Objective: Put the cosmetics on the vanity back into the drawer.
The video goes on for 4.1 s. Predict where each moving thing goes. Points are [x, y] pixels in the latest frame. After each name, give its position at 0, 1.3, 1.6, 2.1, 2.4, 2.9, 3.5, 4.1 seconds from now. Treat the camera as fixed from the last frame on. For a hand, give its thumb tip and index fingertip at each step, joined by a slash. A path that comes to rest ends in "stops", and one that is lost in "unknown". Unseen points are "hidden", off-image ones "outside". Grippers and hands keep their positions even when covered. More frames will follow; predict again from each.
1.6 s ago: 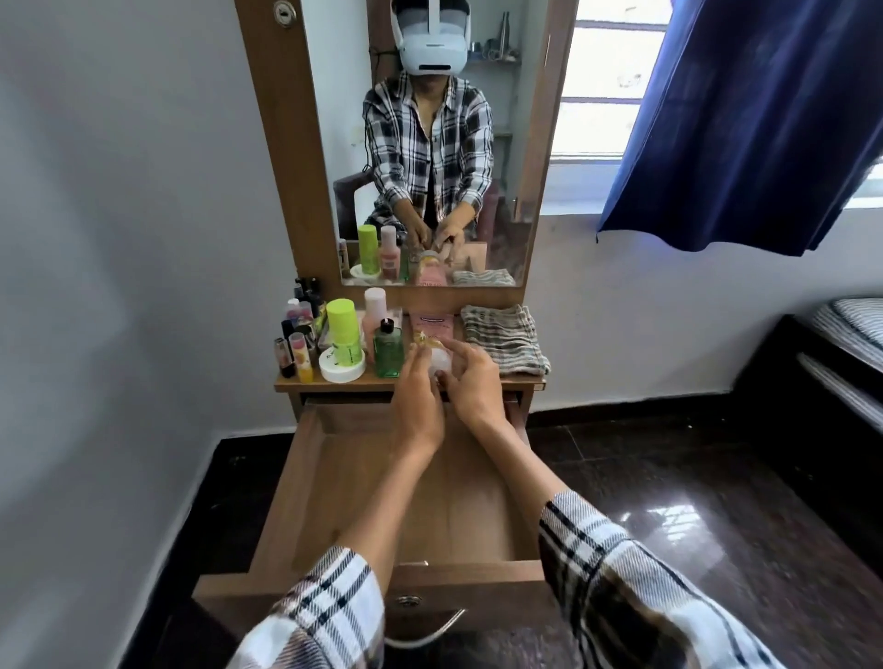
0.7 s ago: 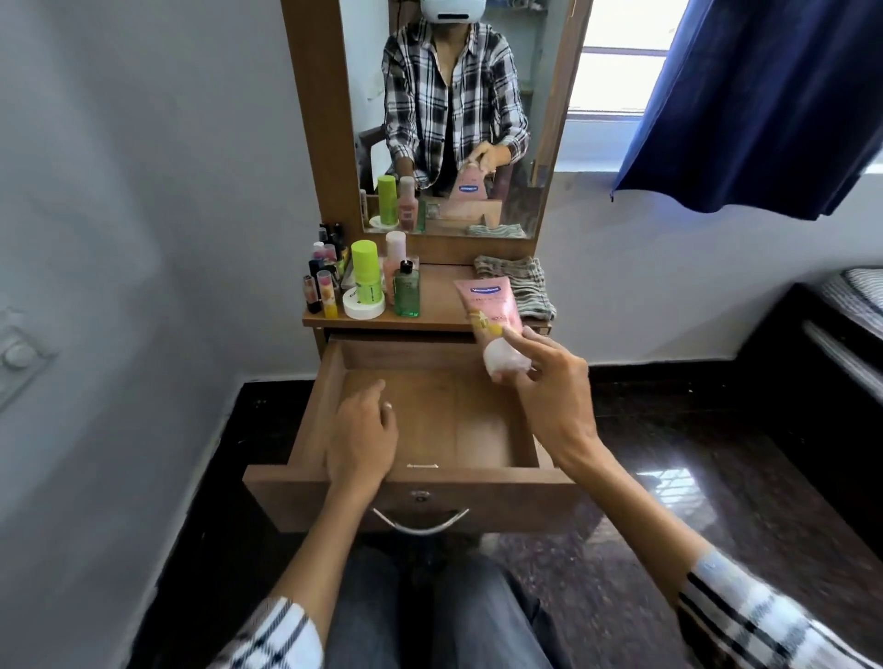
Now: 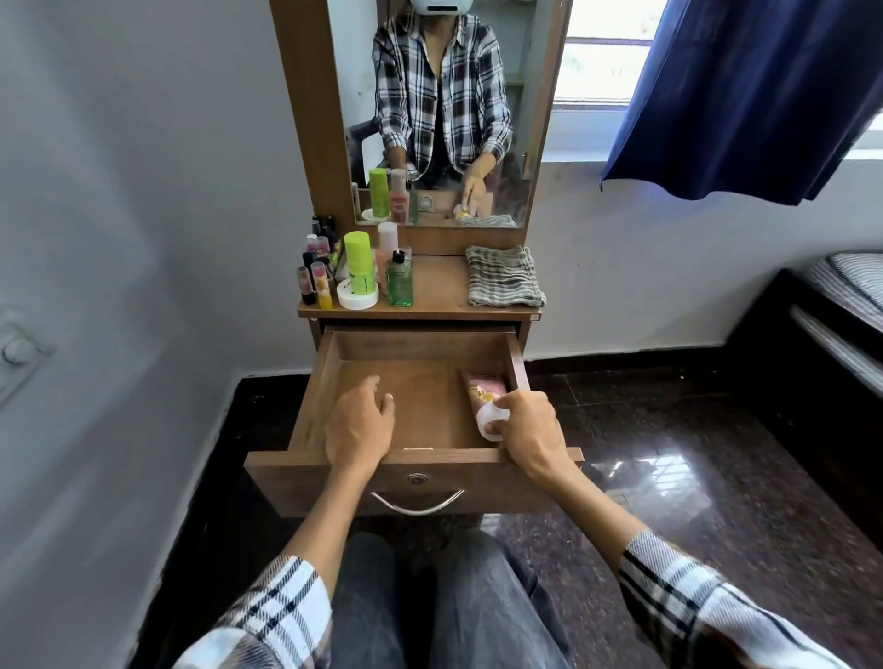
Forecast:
clear plastic cosmetics case: hidden hidden hidden [374, 260] [375, 261] [382, 241] [453, 196] [429, 337]
left hand: [386, 388]/[373, 371] [392, 388]/[373, 375] [395, 388]/[377, 375] [400, 386]/[378, 370] [400, 386]/[378, 369] [400, 386]/[379, 372] [397, 389]/[375, 375] [387, 384]/[363, 335]
right hand: [491, 423]/[502, 397] [473, 420]/[489, 407] [436, 288]/[437, 289] [403, 251]/[410, 263] [400, 258]/[408, 261] [409, 249]/[412, 255] [487, 197]/[487, 191] [473, 332]/[467, 327]

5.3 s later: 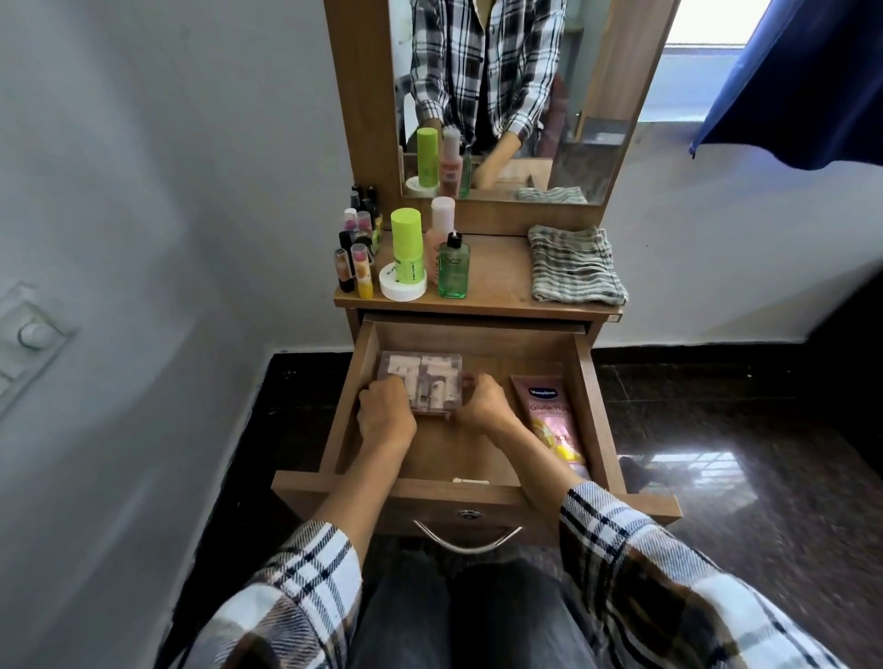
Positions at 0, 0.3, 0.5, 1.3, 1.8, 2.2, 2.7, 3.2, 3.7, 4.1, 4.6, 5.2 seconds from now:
yellow lip balm with pink cap: [363, 270] [363, 270] [363, 270] [363, 270] [363, 270] [363, 270] [362, 261] [383, 337] [395, 396] [392, 403] [385, 400] [380, 399]
brown lipstick with black base: [345, 270] [345, 270] [345, 270] [345, 270] [345, 270] [345, 270] [347, 265] [366, 336] [377, 397] [377, 404] stops
left hand: [389, 400]/[391, 393] [388, 398]/[390, 395] [392, 395]/[391, 392] [405, 397]/[404, 392] [348, 325]/[329, 306] [343, 282]/[325, 263] [350, 278]/[355, 271] [369, 342]/[368, 332] [373, 390]/[379, 380] [361, 403]/[373, 388] [360, 408]/[367, 390] [375, 417]/[369, 365]
right hand: [442, 407]/[459, 382] [445, 412]/[459, 377] [439, 407]/[456, 382] [446, 409]/[447, 399] [392, 327]/[397, 311] [356, 286]/[374, 268] [366, 284]/[368, 274] [391, 357]/[384, 338] [401, 409]/[391, 390] [402, 417]/[394, 393] [386, 411]/[393, 399] [399, 408]/[401, 390]

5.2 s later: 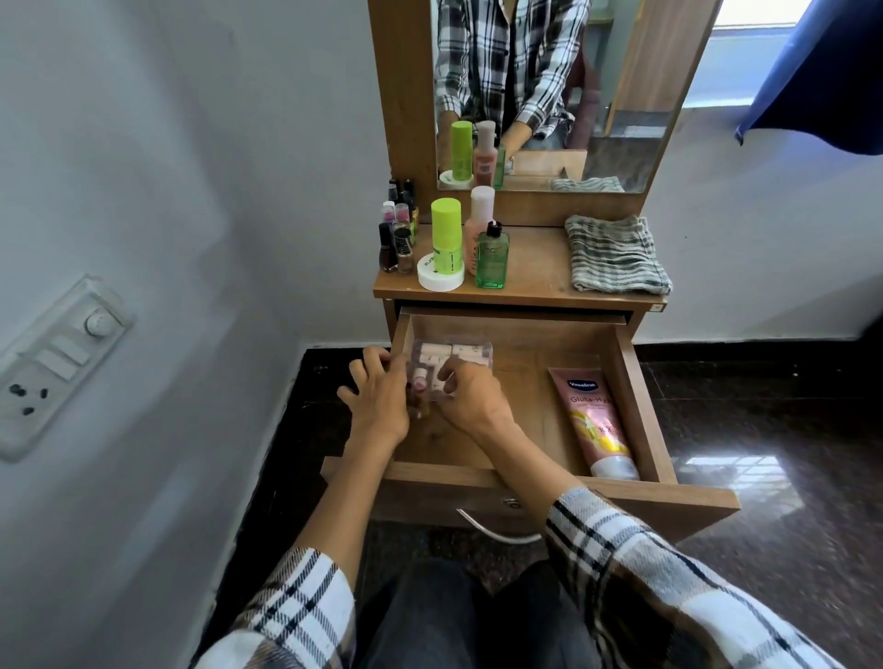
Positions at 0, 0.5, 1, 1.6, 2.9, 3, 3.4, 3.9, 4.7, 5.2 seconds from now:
dark nail polish with slim black cap: [388, 250] [388, 250] [388, 243] [382, 295] [405, 403] [405, 404] [405, 408] [405, 407] [406, 415] [406, 415]
nail polish with wide black cap: [404, 250] [403, 245] [401, 241] [419, 291] [424, 408] stops
left hand: [414, 405]/[408, 354] [383, 268]/[363, 246] [391, 258]/[382, 248] [384, 303]/[379, 293] [413, 407]/[397, 391] [412, 410]/[396, 393] [411, 416]/[401, 397] [406, 414]/[399, 387] [395, 326]/[370, 294] [378, 250]/[370, 243]
right hand: [438, 397]/[439, 380] [405, 269]/[394, 213] [408, 263]/[406, 224] [410, 296]/[420, 264] [425, 422]/[427, 392] [426, 423]/[429, 393] [427, 429]/[437, 421] [431, 421]/[437, 407] [429, 318]/[417, 292] [393, 241]/[412, 202]

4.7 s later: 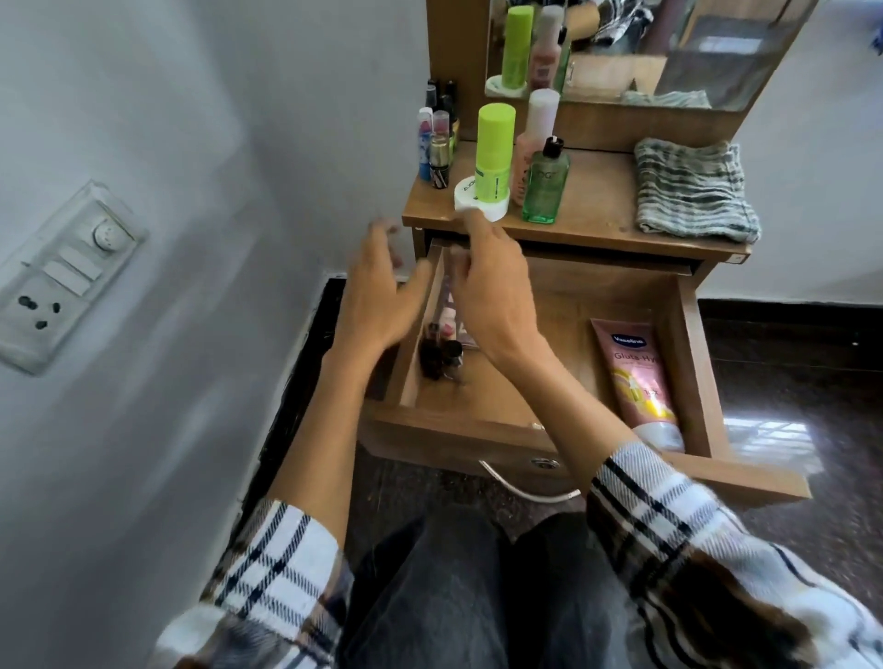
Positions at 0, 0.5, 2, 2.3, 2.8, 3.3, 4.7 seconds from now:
blue lip balm with pink top: [425, 150] [425, 150] [410, 188] [409, 300] [430, 344] [428, 360] [427, 357]
gold-capped cosmetic bottle: [440, 164] hidden [430, 189] [465, 276] [469, 369] [457, 373] [449, 369]
left hand: [425, 260]/[399, 221] [410, 169]/[400, 161] [419, 210]/[414, 195] [434, 325]/[421, 321] [444, 370]/[434, 357] [430, 364]/[423, 358] [439, 363]/[425, 342]
right hand: [466, 254]/[454, 221] [428, 158]/[454, 109] [433, 201]/[434, 161] [455, 289]/[469, 256] [451, 385]/[477, 357] [440, 387]/[463, 363] [440, 391]/[464, 370]

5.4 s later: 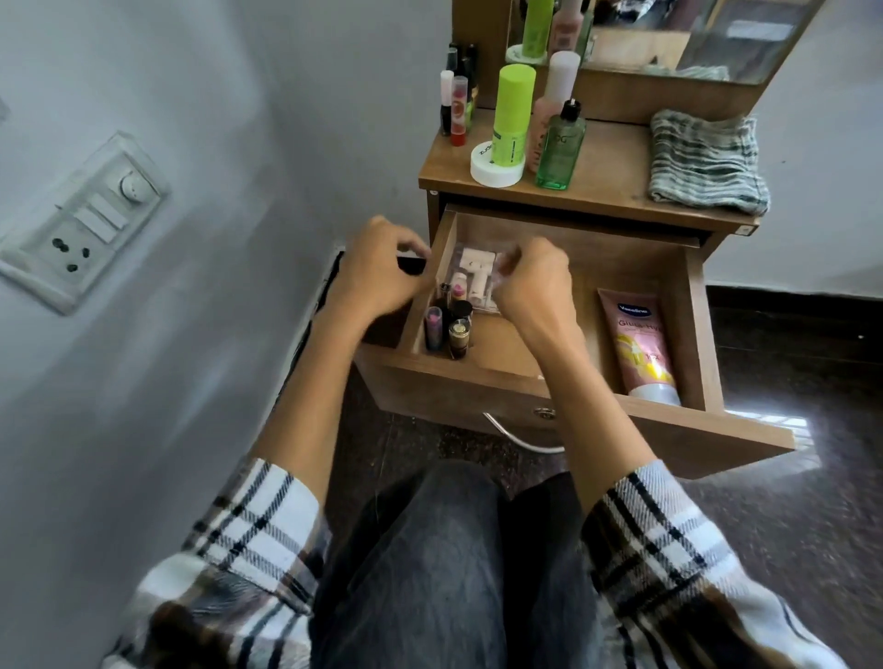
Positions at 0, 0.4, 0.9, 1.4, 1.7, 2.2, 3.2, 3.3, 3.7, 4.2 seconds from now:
dark nail polish with white cap: [446, 102] [446, 102] [446, 102] [446, 111] [439, 122] [429, 273] [455, 332] [449, 334] [446, 336] [437, 342]
red lip balm with pink cap: [458, 110] [458, 110] [458, 99] [429, 121] [437, 139] [495, 268] hidden hidden hidden hidden
left hand: [437, 274]/[432, 252] [422, 133]/[418, 108] [448, 127]/[446, 111] [439, 135]/[435, 125] [435, 153]/[439, 137] [432, 296]/[430, 263] [444, 333]/[437, 333] [441, 328]/[439, 333] [435, 330]/[434, 338] [445, 337]/[448, 329]
right hand: [509, 285]/[499, 263] [447, 144]/[461, 107] [459, 124]/[485, 98] [451, 136]/[462, 114] [451, 165]/[455, 143] [484, 292]/[493, 278] [475, 347]/[484, 350] [468, 348]/[482, 345] [457, 339]/[471, 321] [453, 341]/[472, 324]

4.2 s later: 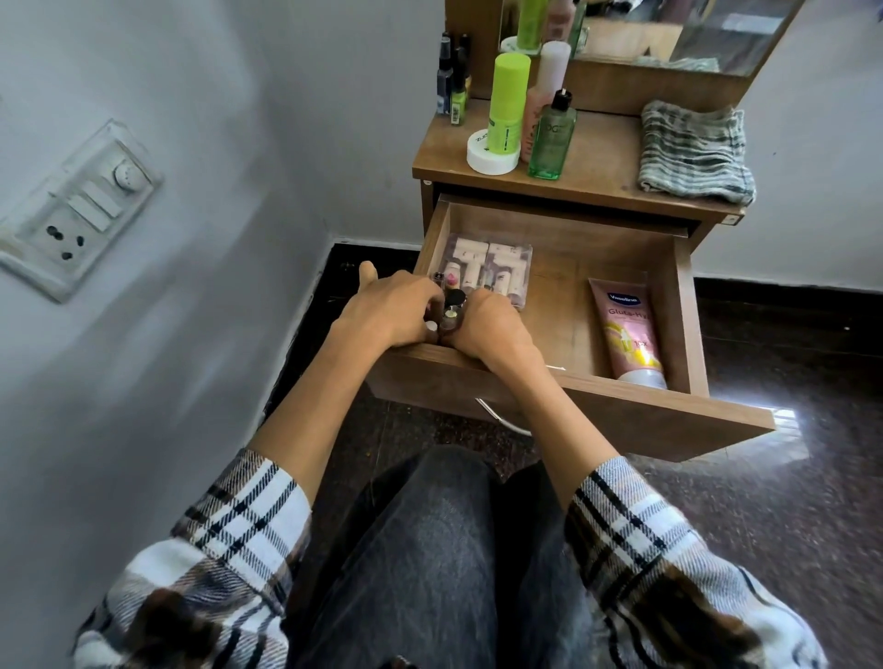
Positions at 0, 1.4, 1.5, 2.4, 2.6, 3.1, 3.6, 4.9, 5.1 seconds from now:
small dark blue spray bottle: [444, 83] [444, 83] [444, 83] [444, 83] [444, 83] [444, 72] [427, 103] [461, 320] [458, 324]
green tube with black cap: [457, 97] [457, 97] [457, 97] hidden hidden [460, 74] [446, 100] [487, 329] [481, 328]
left hand: [439, 325]/[442, 317] [456, 334]/[448, 324] [458, 337]/[445, 328] [425, 101]/[418, 80] [426, 97]/[414, 73] [439, 100]/[440, 80] [423, 113]/[424, 106] [465, 333]/[450, 324] [464, 335]/[460, 323]
right hand: [446, 328]/[466, 313] [445, 342]/[441, 331] [445, 343]/[443, 329] [436, 113]/[454, 52] [437, 111]/[478, 55] [437, 108]/[466, 83] [441, 117]/[457, 78] [484, 333]/[485, 318] [480, 331]/[477, 322]

